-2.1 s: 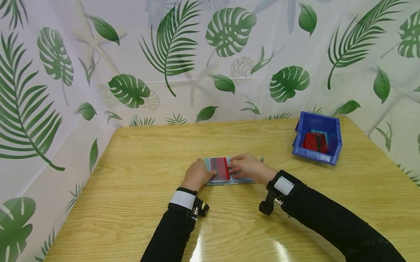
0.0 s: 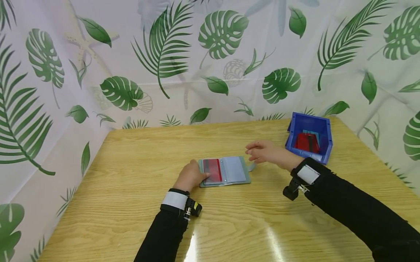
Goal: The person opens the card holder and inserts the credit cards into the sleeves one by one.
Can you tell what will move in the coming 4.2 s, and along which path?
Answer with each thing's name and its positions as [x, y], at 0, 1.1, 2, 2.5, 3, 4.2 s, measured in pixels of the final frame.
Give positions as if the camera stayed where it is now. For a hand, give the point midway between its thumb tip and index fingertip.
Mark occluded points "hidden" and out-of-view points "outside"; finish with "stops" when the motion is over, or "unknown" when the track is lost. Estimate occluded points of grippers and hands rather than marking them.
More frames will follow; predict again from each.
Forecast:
red VIP card: [308, 143] [308, 143] [300, 139] [299, 122] [254, 139] [213, 163]
left hand: [210, 166] [211, 169] [211, 168] [211, 168] [213, 161] [214, 158]
right hand: [251, 148] [300, 130] [304, 142] [301, 123] [260, 136] [237, 163]

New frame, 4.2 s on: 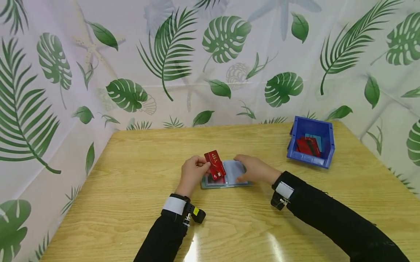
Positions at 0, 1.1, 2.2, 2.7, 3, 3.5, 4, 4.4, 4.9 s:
red VIP card: [215, 165] [221, 170] [234, 171] [238, 171] [239, 171] [236, 171] [235, 171] [234, 170] [227, 167]
left hand: [216, 160] [221, 165] [239, 170] [244, 169] [244, 170] [226, 162] [215, 169] stops
right hand: [239, 166] [239, 170] [239, 170] [240, 169] [240, 168] [239, 170] [238, 168] [236, 167] [227, 160]

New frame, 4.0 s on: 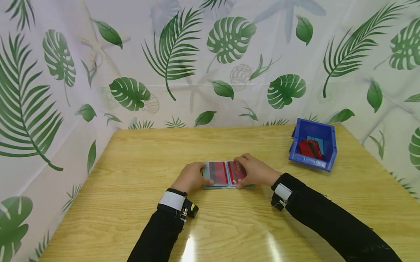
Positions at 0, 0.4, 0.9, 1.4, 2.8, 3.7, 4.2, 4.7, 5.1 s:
red VIP card: [237, 172] [235, 171] [229, 167] [217, 173] hidden hidden hidden hidden hidden
red VIP card: [311, 149] [311, 149] [311, 149] [311, 149] [311, 149] [311, 149] [311, 149] [303, 145] [295, 123]
right hand: [240, 169] [238, 167] [229, 160] [222, 168] [227, 167] [305, 136] [302, 150] [307, 145] [298, 119]

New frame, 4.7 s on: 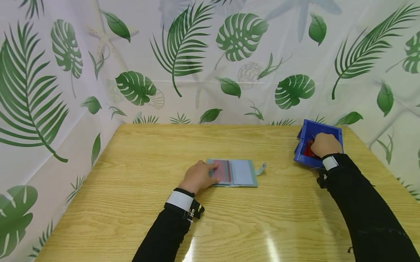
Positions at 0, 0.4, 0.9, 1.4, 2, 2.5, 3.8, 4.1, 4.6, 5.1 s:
red VIP card: [310, 146] [303, 125] [244, 162] [238, 172] [233, 173] [228, 171] [224, 172] stops
right hand: [313, 147] [306, 120] [250, 153] [244, 162] [240, 162] stops

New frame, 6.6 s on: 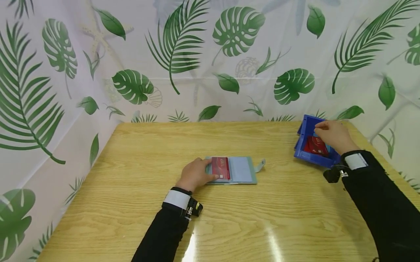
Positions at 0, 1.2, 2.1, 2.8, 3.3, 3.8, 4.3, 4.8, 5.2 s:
red card with magnetic stripe: [317, 146] [309, 144] [317, 120] [249, 141] [226, 153] [223, 157] [224, 164] [228, 168] [231, 169]
left hand: [222, 165] [222, 165] [221, 165] [221, 164] [226, 149] [224, 153] [226, 159] [228, 164] [231, 161]
right hand: [312, 128] [312, 143] [321, 124] [258, 141] [237, 153] [246, 156] [245, 166] stops

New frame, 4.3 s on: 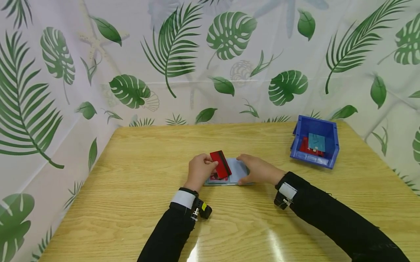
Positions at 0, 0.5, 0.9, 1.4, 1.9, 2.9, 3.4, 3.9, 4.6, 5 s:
red card with magnetic stripe: [220, 164] [225, 169] [227, 169] [231, 170] [234, 169] [239, 169] stops
left hand: [222, 160] [225, 165] [227, 162] [231, 162] [238, 161] [244, 165] [229, 164] [217, 168] stops

